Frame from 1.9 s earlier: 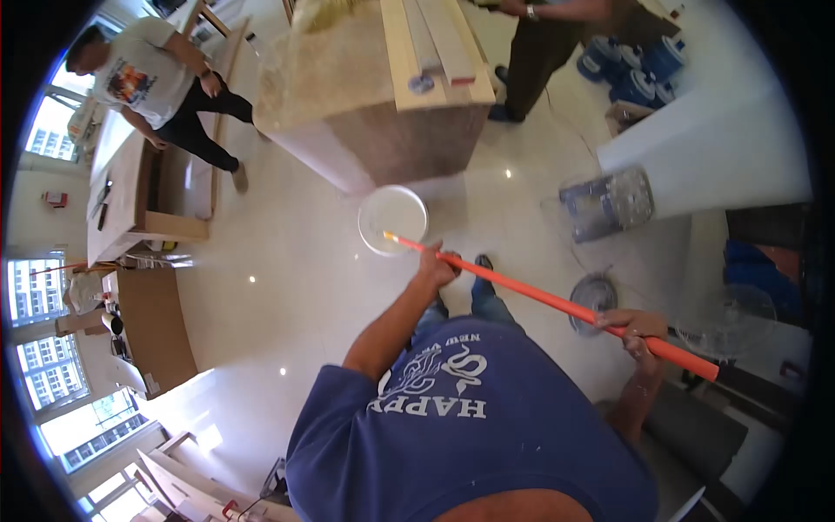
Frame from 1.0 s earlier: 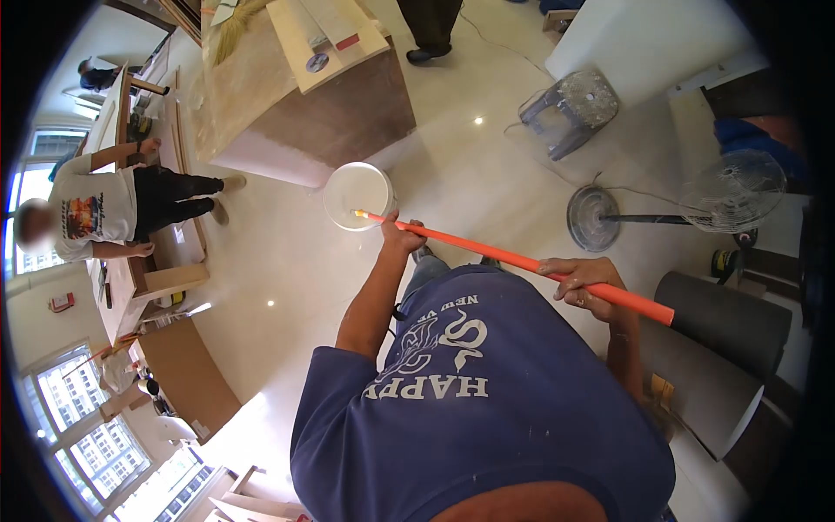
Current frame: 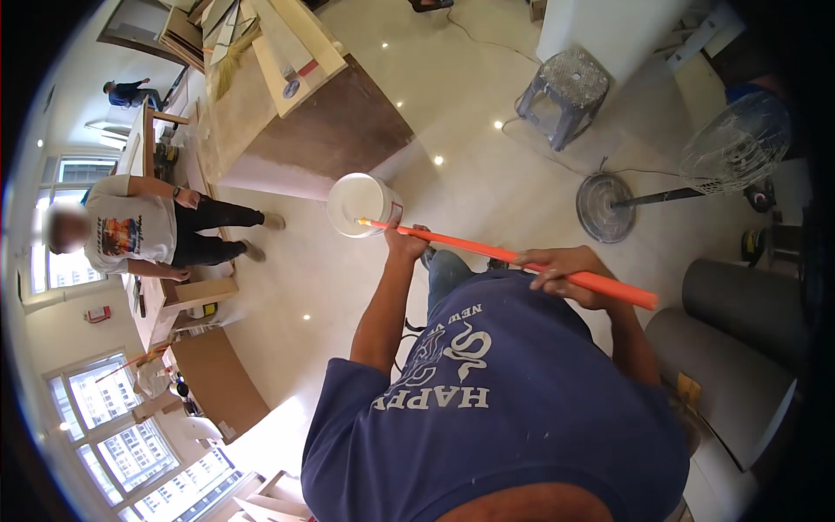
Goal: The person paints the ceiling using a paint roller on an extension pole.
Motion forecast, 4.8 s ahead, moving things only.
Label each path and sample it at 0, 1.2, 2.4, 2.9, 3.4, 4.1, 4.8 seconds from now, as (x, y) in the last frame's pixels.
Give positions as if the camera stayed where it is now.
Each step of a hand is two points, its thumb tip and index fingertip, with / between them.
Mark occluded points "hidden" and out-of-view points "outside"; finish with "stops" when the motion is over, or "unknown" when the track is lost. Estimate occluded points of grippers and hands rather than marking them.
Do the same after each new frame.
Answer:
paint roller on orange extension pole: (470, 245) (480, 257) (486, 241) (486, 241) (492, 237) (481, 234) (491, 239)
left hand: (396, 216)/(412, 221) (449, 230)/(452, 241) (446, 230)/(451, 230) (442, 229)/(449, 228) (444, 226)/(451, 225) (434, 220)/(441, 219) (440, 227)/(446, 226)
right hand: (550, 291)/(544, 287) (625, 283)/(620, 299) (604, 261)/(607, 276) (599, 271)/(600, 279) (610, 267)/(608, 272) (572, 261)/(575, 264) (602, 267)/(606, 272)

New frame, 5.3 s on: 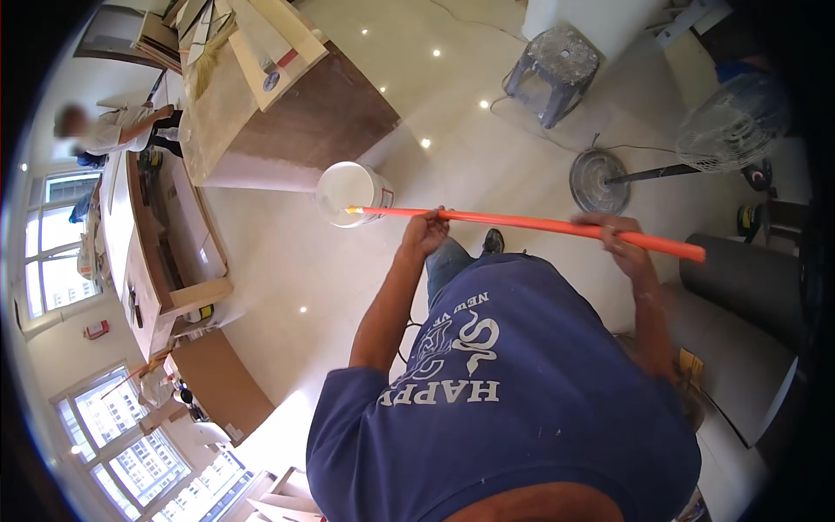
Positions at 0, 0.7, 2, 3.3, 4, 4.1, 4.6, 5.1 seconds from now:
paint roller on orange extension pole: (489, 218) (491, 210) (499, 204) (504, 200) (494, 195) (500, 196) (545, 196) (482, 196)
left hand: (434, 209)/(441, 207) (430, 196)/(444, 198) (420, 188)/(451, 194) (417, 189)/(447, 192) (412, 186)/(443, 190) (415, 185)/(446, 190) (418, 175)/(438, 175) (436, 184)/(444, 179)
right hand: (606, 245)/(606, 249) (599, 228)/(604, 234) (607, 226)/(609, 233) (620, 218)/(624, 227) (605, 205)/(605, 214) (607, 209)/(608, 217) (646, 209)/(641, 217) (706, 246)/(695, 236)

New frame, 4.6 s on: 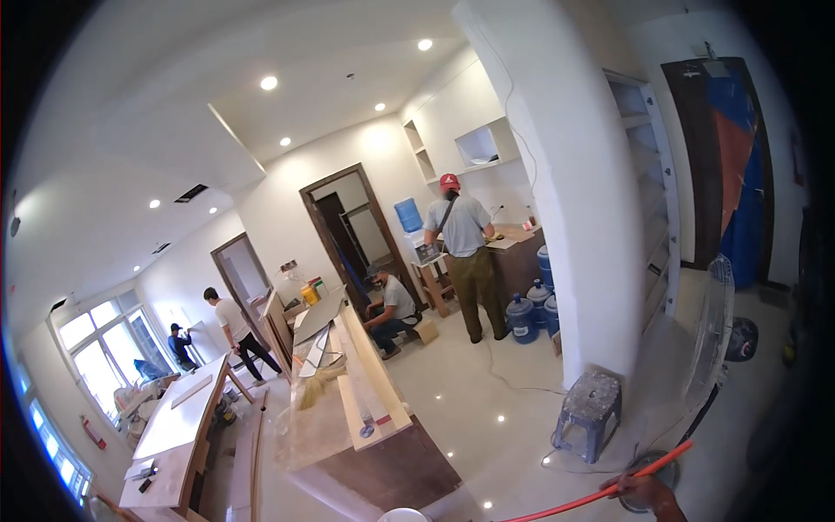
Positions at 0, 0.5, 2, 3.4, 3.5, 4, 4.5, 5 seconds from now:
paint roller on orange extension pole: (555, 510) outside (362, 242) (398, 176) (406, 172) (404, 169) (350, 185) (377, 180)
left hand: (465, 514)/(481, 514) (475, 516)/(482, 514) (354, 225)/(357, 223) (400, 173)/(393, 171) (410, 171)/(401, 168) (414, 173)/(405, 170) (351, 184)/(346, 184) (387, 183)/(380, 182)
right hand: (622, 483)/(620, 489) (725, 450)/(714, 454) (496, 364)/(501, 372) (468, 240)/(467, 246) (475, 238)/(473, 244) (474, 235)/(473, 240) (423, 239)/(424, 244) (446, 242)/(446, 248)

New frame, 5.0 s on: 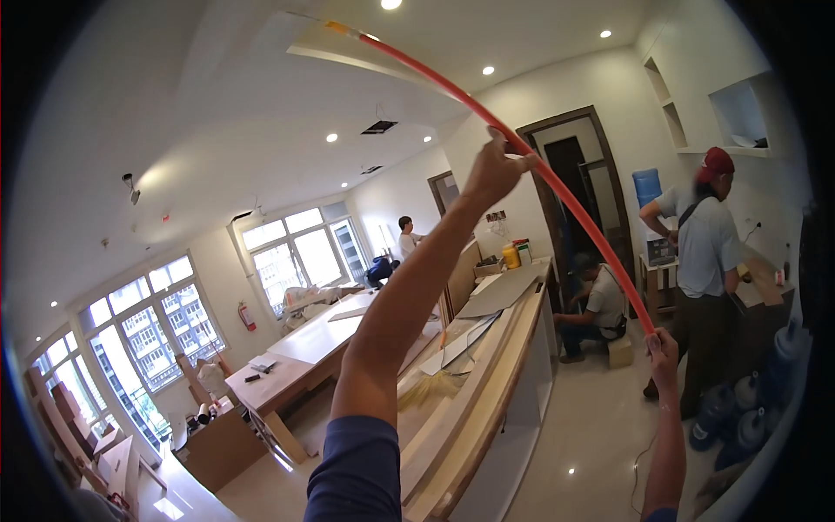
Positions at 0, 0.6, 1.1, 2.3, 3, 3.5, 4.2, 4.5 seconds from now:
paint roller on orange extension pole: (519, 145) (663, 131) (604, 134) (568, 144) (617, 140) (494, 150) (561, 146) (636, 138)
left hand: (535, 157)/(522, 151) (695, 165)/(682, 139) (631, 149)/(614, 136) (591, 149)/(572, 149) (642, 147)/(624, 145) (496, 126)/(488, 134) (581, 140)/(559, 144) (676, 148)/(644, 141)
right hand: (652, 333)/(648, 344) (734, 361)/(726, 372) (707, 345)/(702, 355) (676, 353)/(669, 362) (707, 365)/(699, 374) (642, 315)/(638, 326) (677, 337)/(671, 345) (717, 353)/(710, 359)

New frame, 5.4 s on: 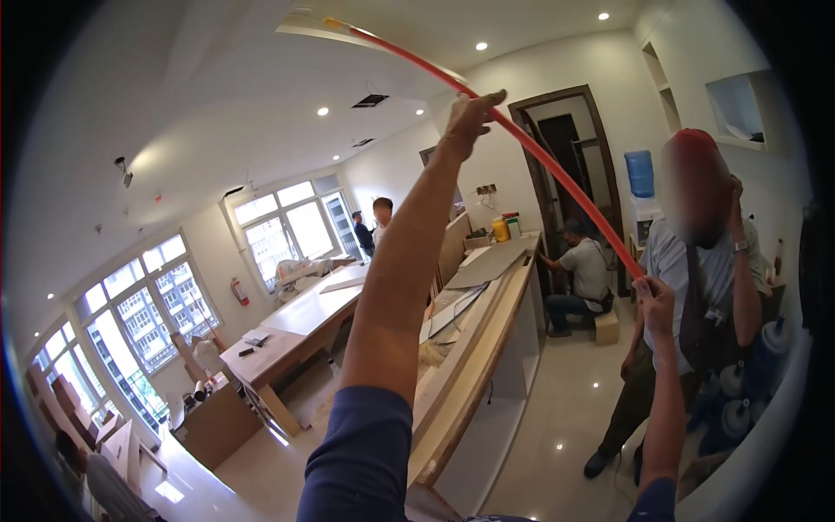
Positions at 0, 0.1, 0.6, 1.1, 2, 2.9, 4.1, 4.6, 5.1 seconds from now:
paint roller on orange extension pole: (493, 114) (472, 114) (407, 166) (302, 229) (164, 311) (110, 348) (100, 357) (76, 389) (84, 374)
left hand: (502, 91)/(490, 99) (475, 88)/(469, 98) (401, 144)/(400, 144) (294, 214)/(304, 206) (151, 294)/(166, 268) (99, 308)/(109, 290) (96, 368)/(96, 337) (71, 401)/(70, 371) (81, 378)/(85, 354)
right hand: (639, 280)/(636, 289) (625, 273)/(623, 281) (566, 347)/(565, 344) (394, 449)/(403, 449) outside outside outside outside outside

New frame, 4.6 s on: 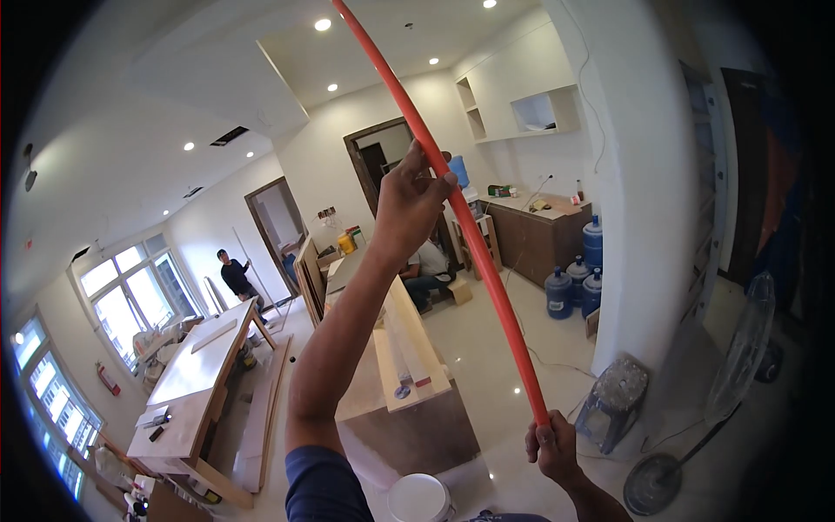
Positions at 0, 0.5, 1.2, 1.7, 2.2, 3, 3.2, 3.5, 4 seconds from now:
paint roller on orange extension pole: (441, 170) (417, 170) (383, 166) (398, 183) (401, 196) (386, 201) (386, 202) (386, 201) (373, 194)
left hand: (453, 174)/(441, 148) (426, 169)/(418, 152) (395, 162)/(392, 161) (423, 230)/(405, 194) (432, 255)/(403, 212) (415, 260)/(392, 221) (414, 255)/(389, 218) (414, 258)/(389, 221) (386, 219)/(376, 192)
right hand: (542, 426)/(534, 431) (519, 405)/(514, 413) (454, 307)/(452, 322) (488, 399)/(485, 404) (498, 424)/(494, 428) (481, 423)/(480, 428) (481, 419)/(480, 423) (481, 417)/(479, 421) (456, 379)/(454, 387)

